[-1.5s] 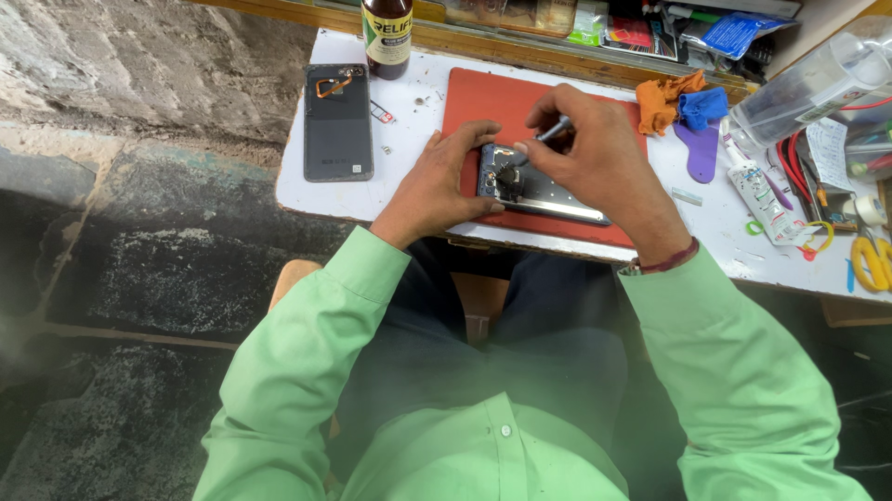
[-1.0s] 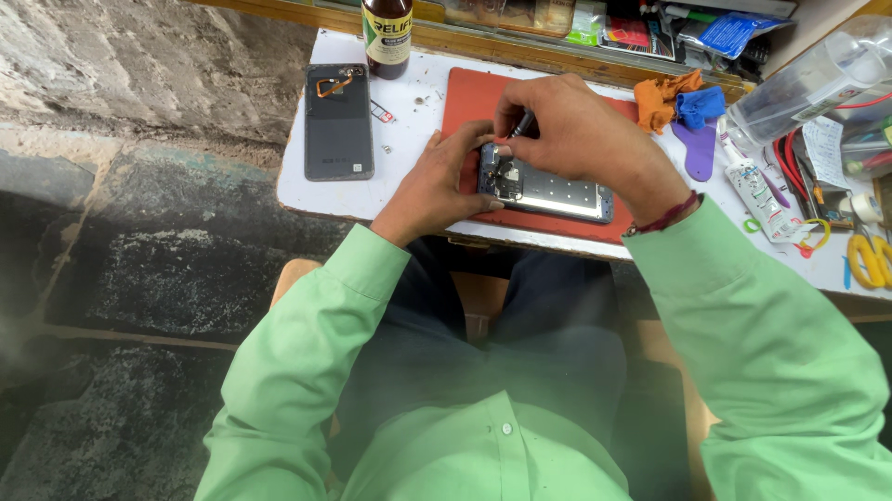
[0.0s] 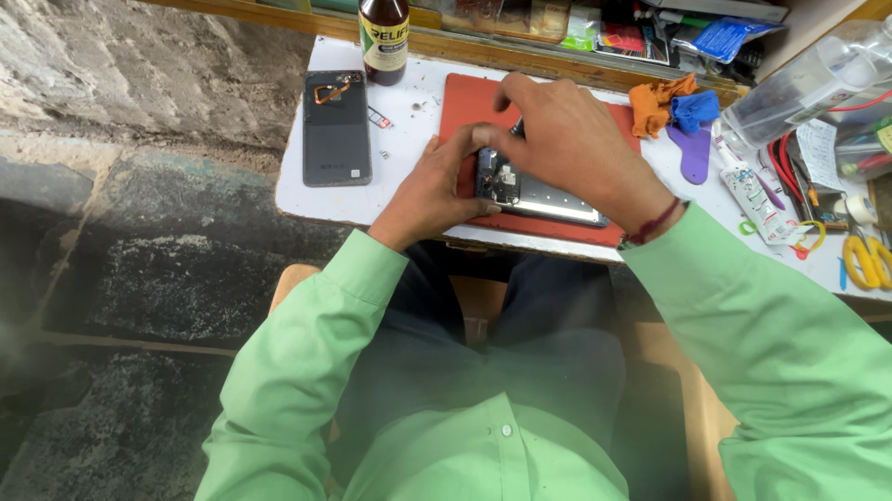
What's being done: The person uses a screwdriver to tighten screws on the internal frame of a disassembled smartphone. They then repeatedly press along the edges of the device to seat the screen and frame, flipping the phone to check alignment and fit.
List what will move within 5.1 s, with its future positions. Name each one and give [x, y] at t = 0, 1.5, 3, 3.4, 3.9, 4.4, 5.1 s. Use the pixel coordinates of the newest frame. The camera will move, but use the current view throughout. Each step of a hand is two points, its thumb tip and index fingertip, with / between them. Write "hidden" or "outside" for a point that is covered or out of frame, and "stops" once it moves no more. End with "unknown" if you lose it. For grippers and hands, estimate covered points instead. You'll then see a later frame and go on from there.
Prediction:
blue-framed smartphone with cracked screen: [541, 188] [545, 192] [552, 187] [558, 186] [559, 184] [558, 185] [570, 175]
silver precision screwdriver: [514, 132] [574, 165] [695, 187] [678, 186] [694, 189] stops
left hand: [492, 214]/[487, 133] [499, 175]/[495, 166] [503, 223]/[500, 137] [504, 219]/[505, 133] [505, 219]/[507, 130] [505, 219]/[501, 127] [525, 208]/[531, 110]
right hand: [485, 136]/[509, 108] [576, 175]/[588, 150] [678, 190]/[697, 183] [663, 194]/[682, 186] [675, 188]/[691, 185] [585, 227]/[627, 176] [569, 227]/[595, 147]

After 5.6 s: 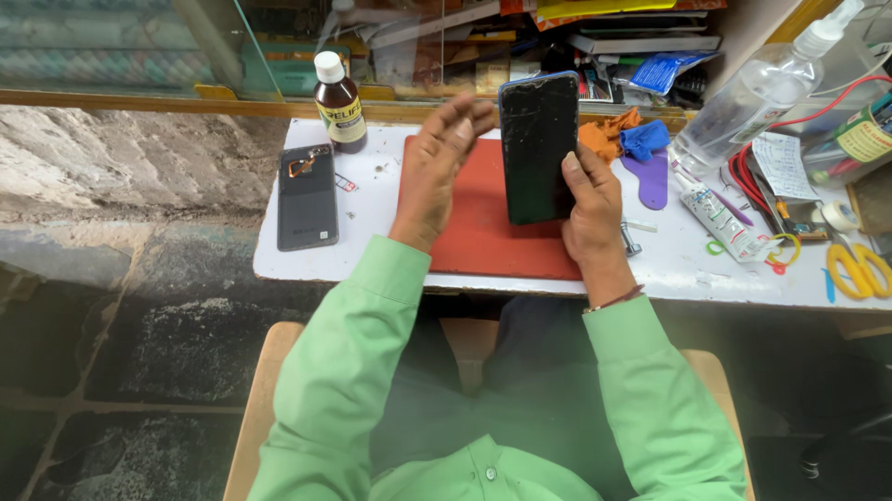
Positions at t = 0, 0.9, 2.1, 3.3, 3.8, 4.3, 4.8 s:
blue-framed smartphone with cracked screen: [539, 149] [532, 162] [507, 184] [491, 190] [494, 188] [493, 190] [470, 164]
small thin metal blade: [641, 224] [641, 224] [641, 224] hidden hidden [544, 211] [461, 168]
left hand: [465, 126]/[472, 98] [511, 131]/[520, 135] [477, 126]/[491, 100] [409, 138]/[469, 123] [414, 132]/[465, 130] stops
right hand: [569, 160]/[554, 138] [550, 163]/[544, 135] [496, 222]/[513, 148] [658, 239]/[649, 223] [669, 308]/[656, 284] [562, 214]/[570, 207] [467, 162]/[469, 144]

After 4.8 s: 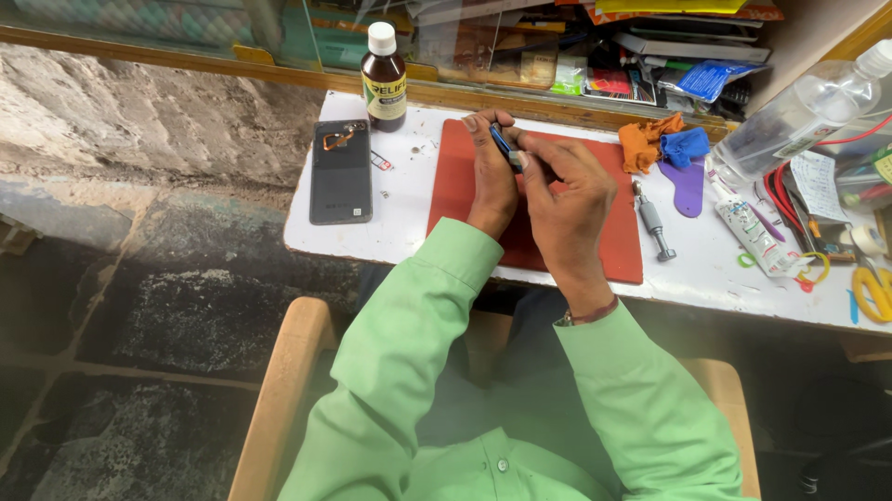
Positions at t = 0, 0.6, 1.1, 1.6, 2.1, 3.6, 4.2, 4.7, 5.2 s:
blue-framed smartphone with cracked screen: [513, 157] [511, 158] [509, 153] [541, 191] [524, 149] [522, 161] [522, 161] [530, 189] [521, 181]
left hand: [465, 120]/[507, 120] [470, 122]/[509, 124] [469, 128]/[510, 129] [476, 128]/[515, 126] [497, 143]/[525, 157] [492, 156]/[509, 151] [494, 158]/[509, 160] [487, 144]/[506, 160] [471, 116]/[499, 111]
right hand: [525, 154]/[529, 136] [522, 150]/[524, 135] [520, 162]/[514, 145] [530, 160]/[526, 141] [520, 152]/[518, 131] [518, 165]/[524, 149] [513, 170]/[514, 158] [535, 160]/[534, 148] [528, 175]/[529, 161]

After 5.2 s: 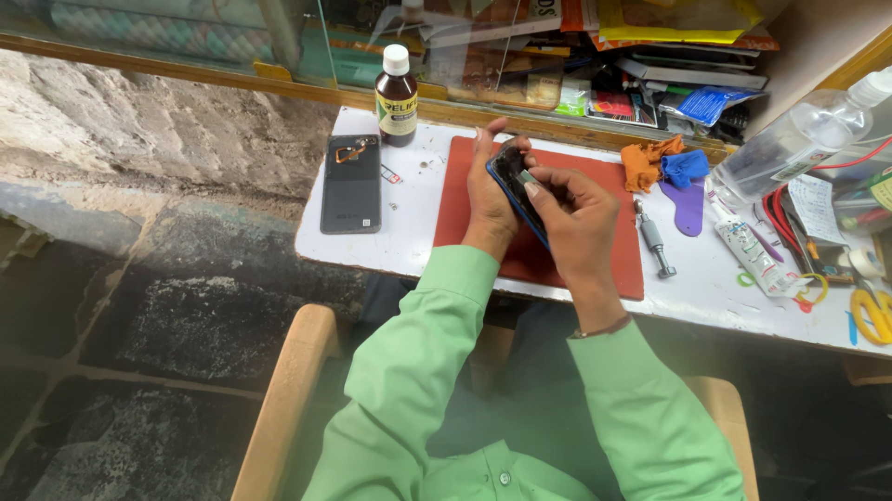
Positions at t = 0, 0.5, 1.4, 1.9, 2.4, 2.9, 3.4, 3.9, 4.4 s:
blue-framed smartphone with cracked screen: [524, 192] [510, 184] [511, 186] [541, 211] [518, 200] [527, 194] [532, 190] [541, 192] [555, 210]
small thin metal blade: [527, 178] [512, 173] [521, 190] [528, 189] [521, 188] hidden hidden hidden [711, 228]
left hand: [477, 128]/[505, 124] [463, 129]/[507, 155] [456, 136]/[503, 158] [460, 134]/[505, 159] [467, 141]/[462, 166] [504, 201]/[508, 186] [511, 200]/[519, 188] [523, 199]/[513, 190] [519, 197]/[510, 187]
right hand: [531, 187]/[533, 173] [522, 185]/[520, 167] [526, 195]/[518, 179] [536, 196]/[534, 186] [530, 193]/[526, 183] [528, 202]/[527, 189] [528, 211]/[525, 195] [532, 219]/[532, 198] [715, 238]/[724, 237]

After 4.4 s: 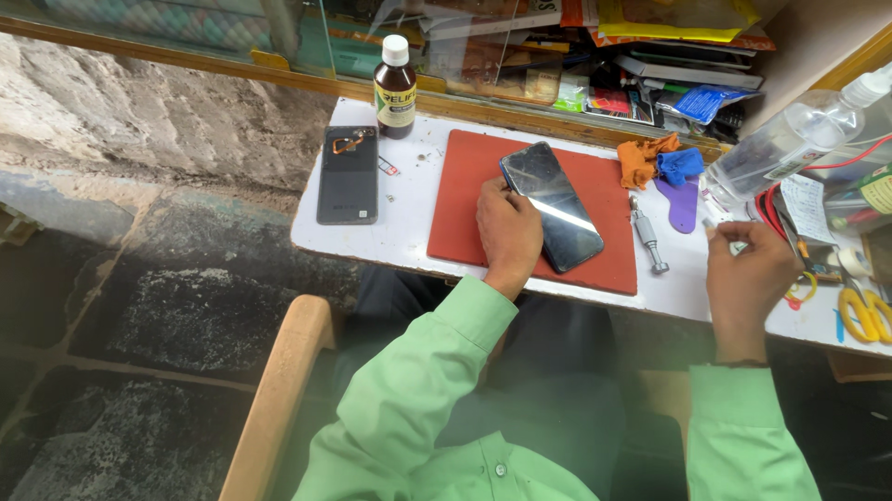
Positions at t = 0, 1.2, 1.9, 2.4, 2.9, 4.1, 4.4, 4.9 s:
blue-framed smartphone with cracked screen: [552, 206] [545, 180] [550, 177] [549, 181] [542, 180] [534, 181] stops
small thin metal blade: [708, 225] hidden hidden hidden hidden [721, 243] stops
left hand: [516, 193]/[507, 183] [507, 166]/[511, 162] [515, 166]/[529, 172] [512, 169]/[521, 172] [502, 176]/[506, 176] [490, 157]/[503, 173] [483, 155]/[501, 174] [473, 162]/[492, 175]
right hand: [712, 236]/[721, 235] [534, 238]/[582, 164] [529, 235]/[580, 166] [531, 240]/[582, 166] [530, 239]/[581, 166] [530, 240]/[578, 164] [531, 242]/[576, 166] [534, 241]/[567, 161]

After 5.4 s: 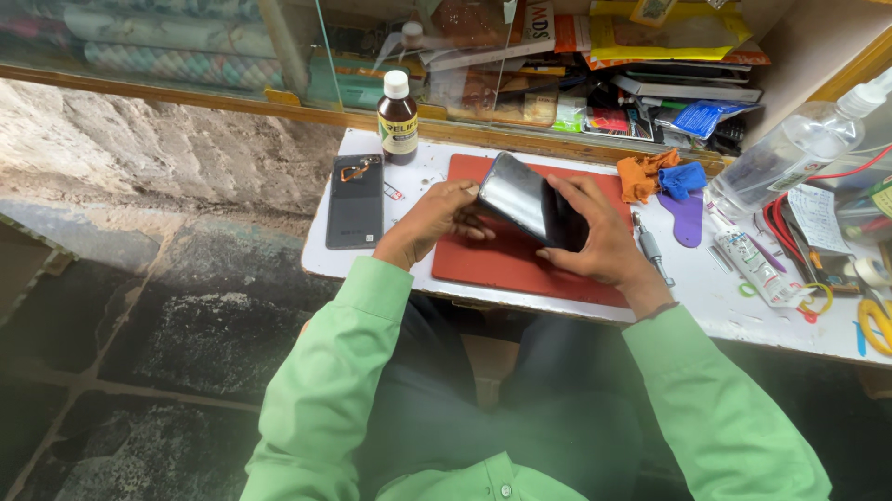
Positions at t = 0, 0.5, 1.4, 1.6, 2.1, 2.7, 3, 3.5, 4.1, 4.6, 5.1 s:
blue-framed smartphone with cracked screen: [532, 203] [561, 195] [503, 184] [502, 183] [514, 183] [505, 180] [504, 180] [503, 182] [503, 180] [502, 181] [513, 188]
left hand: [474, 188]/[491, 198] [576, 229]/[549, 112] [518, 140]/[461, 112] [515, 139]/[475, 122] [525, 135]/[475, 119] [512, 133]/[466, 122] [511, 134]/[467, 124] [472, 136]/[472, 127] [508, 164]/[479, 125] [528, 166]/[481, 123] [534, 175]/[485, 124]
right hand: [543, 259]/[547, 179] [580, 215]/[557, 165] [544, 233]/[541, 216] [545, 228]/[541, 214] [553, 217]/[551, 207] [542, 200]/[542, 195] [535, 188]/[534, 185] [527, 181]/[529, 177] [509, 152]/[513, 150] [510, 145]/[512, 143] [506, 133]/[519, 151]

